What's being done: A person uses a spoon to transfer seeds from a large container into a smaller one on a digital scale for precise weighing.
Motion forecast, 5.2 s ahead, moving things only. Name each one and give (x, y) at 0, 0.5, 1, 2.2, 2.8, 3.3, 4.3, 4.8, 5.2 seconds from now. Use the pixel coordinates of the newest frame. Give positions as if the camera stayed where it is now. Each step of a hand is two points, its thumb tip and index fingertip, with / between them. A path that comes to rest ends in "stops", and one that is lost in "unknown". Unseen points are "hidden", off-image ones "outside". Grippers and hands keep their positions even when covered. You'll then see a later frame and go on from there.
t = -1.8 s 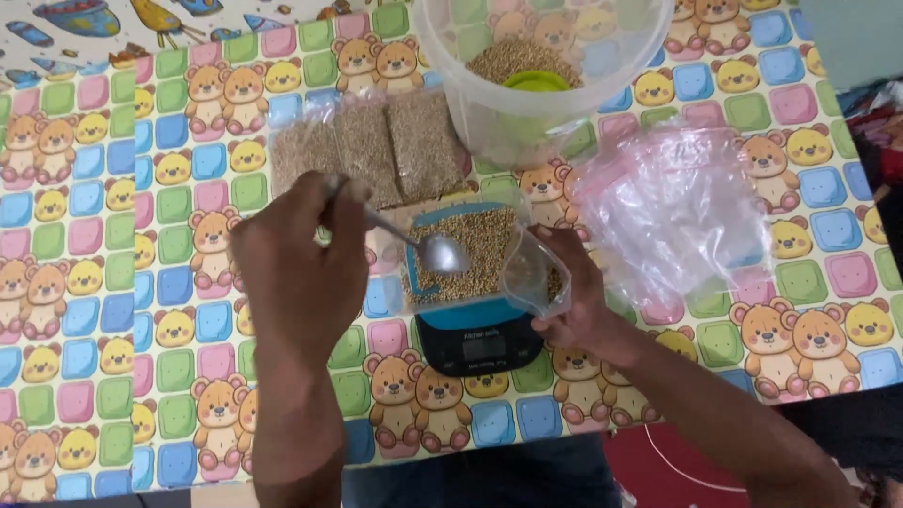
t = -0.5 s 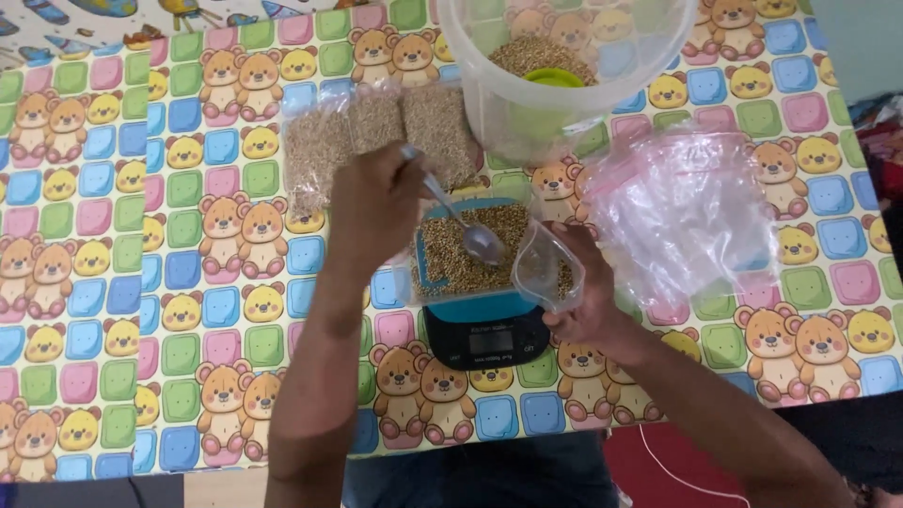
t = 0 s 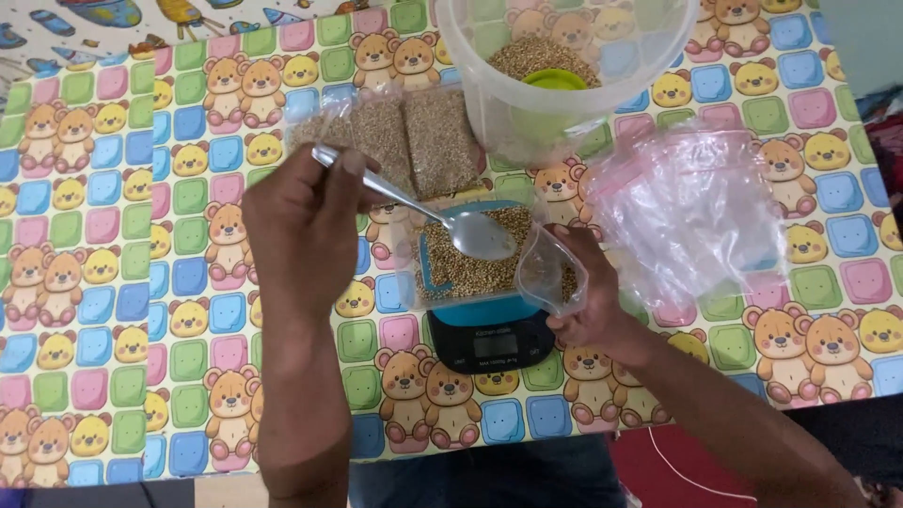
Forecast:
metal spoon: (430, 213) (424, 239) (459, 225) (455, 224) (423, 210) (495, 247) (438, 210) (441, 219) (430, 217)
left hand: (345, 153)/(375, 171) (373, 186)/(389, 205) (413, 170)/(424, 200) (422, 171)/(432, 201) (354, 148)/(378, 171) (460, 223)/(465, 220) (389, 157)/(406, 181) (377, 162)/(393, 179) (363, 168)/(374, 181)

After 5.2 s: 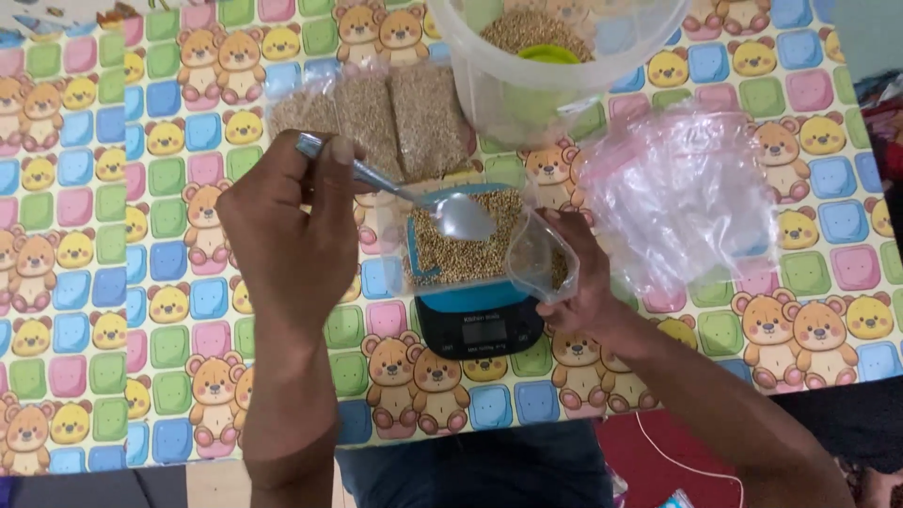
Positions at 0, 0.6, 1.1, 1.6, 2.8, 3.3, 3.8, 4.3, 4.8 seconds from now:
metal spoon: (415, 199) (447, 198) (434, 209) (410, 204) (454, 215) (417, 194) (435, 190) (447, 210) (421, 195)
left hand: (341, 145)/(355, 159) (406, 140)/(413, 171) (365, 149)/(386, 167) (361, 146)/(371, 176) (401, 171)/(423, 187) (380, 142)/(392, 163) (387, 134)/(403, 159) (382, 165)/(399, 172) (381, 141)/(388, 163)
right hand: (538, 308)/(547, 222) (541, 317)/(556, 215) (541, 307)/(548, 221) (539, 307)/(546, 223) (538, 306)/(550, 208) (545, 311)/(562, 210) (540, 310)/(555, 213) (542, 308)/(544, 219) (542, 315)/(556, 211)

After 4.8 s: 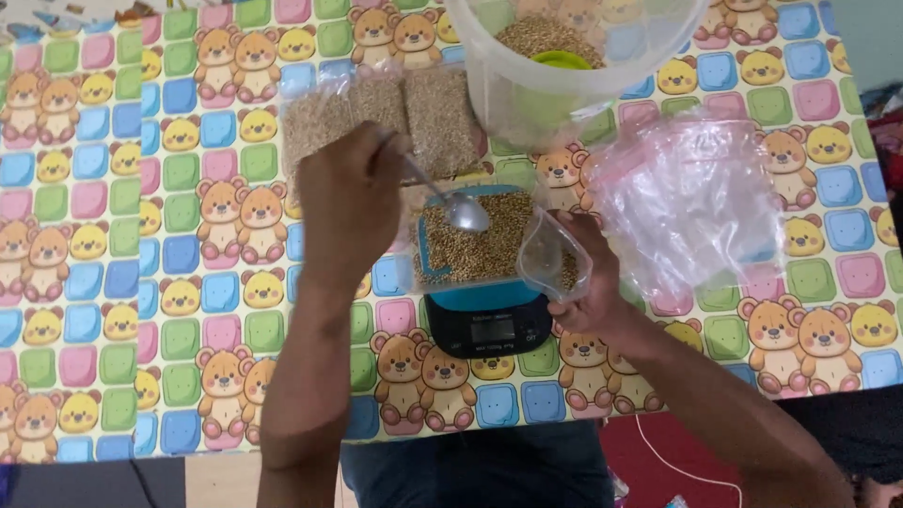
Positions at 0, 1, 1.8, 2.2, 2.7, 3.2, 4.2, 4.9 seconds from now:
metal spoon: (437, 192) (476, 211) (468, 206) (424, 184) (472, 211) (466, 203) (498, 218) (478, 211)
left hand: (401, 138)/(406, 160) (394, 175)/(413, 199) (440, 153)/(442, 179) (362, 122)/(382, 144) (425, 174)/(430, 176) (437, 151)/(447, 171) (465, 193)/(466, 197) (444, 155)/(453, 181)
right hand: (551, 314)/(566, 212) (550, 317)/(563, 214) (554, 317)/(568, 213) (555, 316)/(564, 214) (554, 303)/(559, 215) (553, 315)/(569, 215) (556, 304)/(551, 223) (553, 316)/(567, 214)

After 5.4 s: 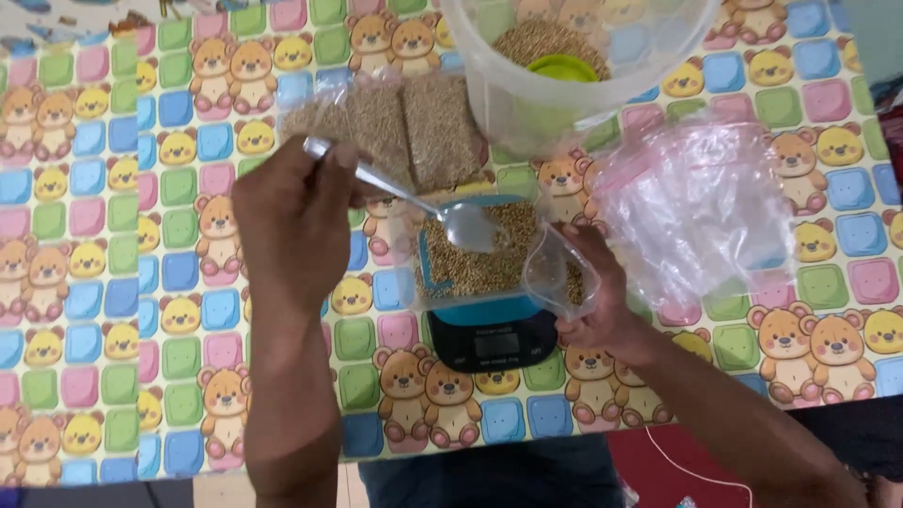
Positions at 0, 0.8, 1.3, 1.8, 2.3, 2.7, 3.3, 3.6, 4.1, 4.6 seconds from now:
metal spoon: (418, 202) (456, 220) (445, 208) (493, 244) (429, 235) (441, 215) (486, 238) (421, 213) (462, 224) (416, 206)
left hand: (341, 147)/(364, 167) (421, 162)/(433, 188) (397, 151)/(411, 180) (448, 213)/(454, 220) (402, 185)/(407, 202) (404, 167)/(412, 195) (428, 191)/(441, 206) (354, 166)/(365, 179) (420, 164)/(430, 196) (337, 148)/(361, 175)

